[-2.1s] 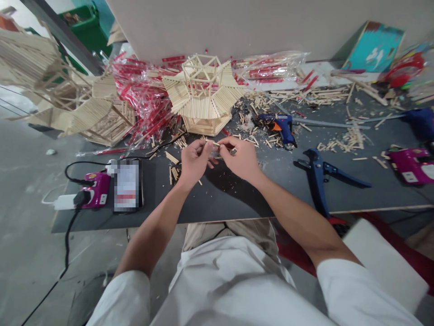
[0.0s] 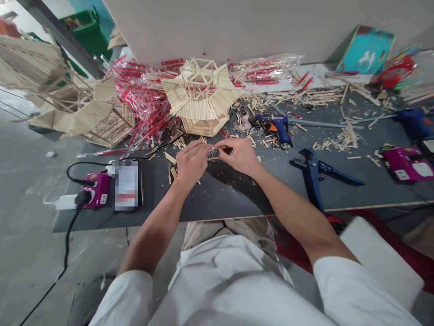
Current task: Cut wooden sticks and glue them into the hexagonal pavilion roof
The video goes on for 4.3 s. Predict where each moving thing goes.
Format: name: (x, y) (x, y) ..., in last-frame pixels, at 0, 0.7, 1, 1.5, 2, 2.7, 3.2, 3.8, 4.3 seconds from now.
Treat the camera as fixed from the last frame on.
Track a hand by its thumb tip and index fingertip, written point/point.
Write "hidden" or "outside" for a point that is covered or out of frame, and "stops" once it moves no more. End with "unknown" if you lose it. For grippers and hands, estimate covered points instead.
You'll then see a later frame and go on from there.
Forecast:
blue ratchet cutter: (315, 171) (315, 171) (315, 171) (315, 171) (308, 184) (239, 162) (227, 161) stops
right hand: (220, 151)/(213, 150) (222, 151)/(214, 150) (221, 152)/(217, 148) (306, 187)/(330, 164) (309, 197)/(319, 181) (240, 173)/(247, 183) (228, 174)/(229, 174) (226, 174)/(226, 174) (226, 176)/(225, 175)

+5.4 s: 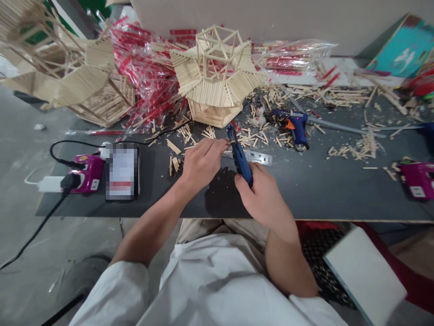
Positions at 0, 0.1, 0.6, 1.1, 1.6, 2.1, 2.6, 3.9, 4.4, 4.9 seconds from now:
blue ratchet cutter: (240, 158) (240, 158) (239, 158) (239, 155) (250, 150) (244, 177) (245, 182) stops
hexagonal wooden pavilion model: (216, 76) (216, 76) (216, 76) (216, 76) (216, 76) (216, 76) (216, 76) (219, 69) (217, 73) (219, 84)
thin wooden stick: (230, 143) (230, 143) (229, 144) (230, 142) (217, 133) hidden hidden (186, 41) (205, 46) (217, 47)
left hand: (224, 146)/(228, 144) (224, 146)/(229, 144) (223, 147)/(228, 144) (222, 147)/(229, 143) (210, 138)/(217, 134) (210, 126)/(211, 125) (218, 82)/(221, 82) (199, 36)/(196, 43) (211, 50)/(202, 57) (210, 40)/(212, 46)
right hand: (237, 174)/(235, 175) (237, 174)/(235, 174) (234, 170)/(237, 179) (235, 167)/(238, 177) (244, 159)/(250, 171) (241, 187)/(261, 168) (287, 138)/(290, 128) (244, 39)/(239, 45) (236, 47)/(236, 53) (230, 48)/(235, 56)

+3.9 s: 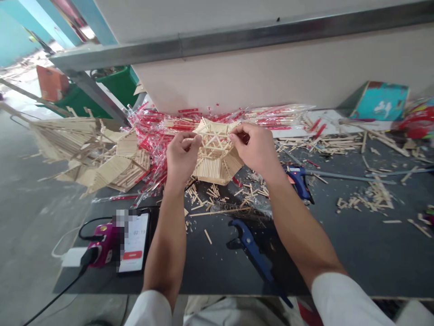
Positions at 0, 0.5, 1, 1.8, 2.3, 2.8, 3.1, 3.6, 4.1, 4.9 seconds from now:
hexagonal wooden pavilion model: (216, 152) (215, 156) (218, 166) (214, 170) stops
thin wooden stick: (190, 139) (204, 146) (213, 145) (226, 143) (225, 142) (225, 143) (226, 144) (227, 146) (228, 144) hidden
left hand: (199, 136)/(197, 139) (209, 149)/(203, 152) (207, 148)/(209, 148) unknown
right hand: (234, 136)/(230, 138) (228, 141)/(229, 143) (223, 144)/(228, 148) (229, 138)/(230, 144) (225, 138)/(233, 148) (224, 138)/(232, 148) (221, 140)/(232, 147) (223, 140)/(234, 144) (224, 141)/(235, 143) (280, 157)/(279, 159)

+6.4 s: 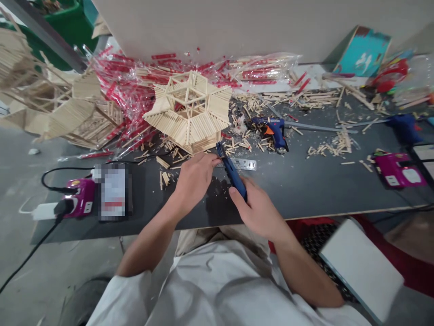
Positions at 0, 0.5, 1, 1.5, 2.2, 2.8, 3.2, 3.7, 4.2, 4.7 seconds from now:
blue ratchet cutter: (232, 172) (232, 173) (228, 167) (249, 171) (236, 185) stops
thin wooden stick: (220, 158) (221, 159) (221, 158) hidden hidden (193, 69) (191, 73) (200, 77) stops
left hand: (215, 159)/(220, 163) (214, 160)/(220, 162) (211, 162)/(221, 161) (206, 155)/(220, 153) (188, 76)/(190, 77) (194, 74)/(195, 70) (181, 63)/(191, 71) (196, 75)/(197, 82) (194, 79)/(196, 82) (194, 78)/(195, 83)
right hand: (233, 187)/(228, 180) (230, 186)/(229, 188) (234, 182)/(232, 191) (251, 182)/(252, 190) (234, 146)/(230, 138) (197, 68)/(196, 76) (201, 78)/(197, 77) (201, 80)/(200, 83) (198, 59)/(199, 70) (192, 68)/(202, 73)

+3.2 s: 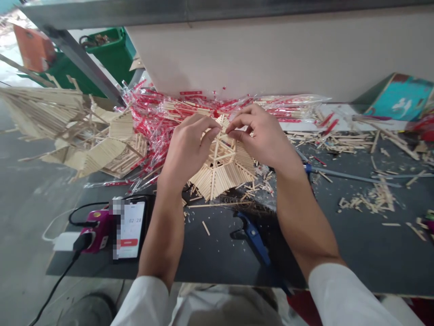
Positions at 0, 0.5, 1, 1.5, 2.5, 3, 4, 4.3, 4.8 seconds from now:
blue hot glue gun with orange trigger: (307, 169) (307, 169) (307, 169) (307, 169) (307, 169) (307, 169) (317, 153) (314, 159) (291, 165)
thin wooden stick: (223, 132) (230, 134) (233, 135) (230, 136) (232, 130) (235, 155) (240, 196) (240, 193) (239, 192)
left hand: (216, 128)/(224, 132) (228, 135)/(227, 139) stops
right hand: (231, 134)/(227, 133) (231, 136)/(229, 137) (231, 121)/(230, 126) (224, 128)/(233, 130) (230, 128)/(235, 132) (305, 165)/(317, 162) (300, 165)/(313, 160) (295, 173)/(308, 167) (282, 180)/(290, 172)

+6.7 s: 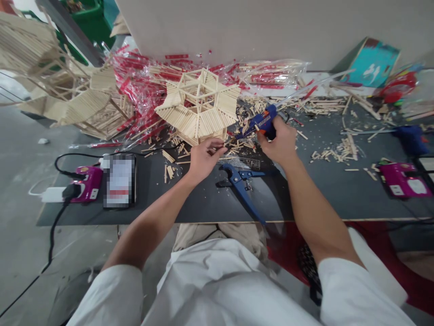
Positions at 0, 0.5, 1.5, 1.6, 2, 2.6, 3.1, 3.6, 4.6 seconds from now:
blue hot glue gun with orange trigger: (264, 120) (263, 120) (260, 123) (261, 122) (267, 120) (279, 118) (278, 123) (279, 123) (287, 116)
left hand: (226, 149)/(223, 144) (226, 150)/(221, 139) (226, 151)/(221, 141) (226, 151)/(222, 141) (230, 152)/(223, 147) (222, 138)/(210, 138) stops
right hand: (259, 134)/(263, 130) (259, 134)/(263, 130) (258, 136)/(263, 131) (259, 136)/(264, 132) (260, 133)/(267, 126) (258, 134)/(269, 122) (258, 136)/(269, 118) (260, 135)/(271, 116) (265, 129)/(281, 110)

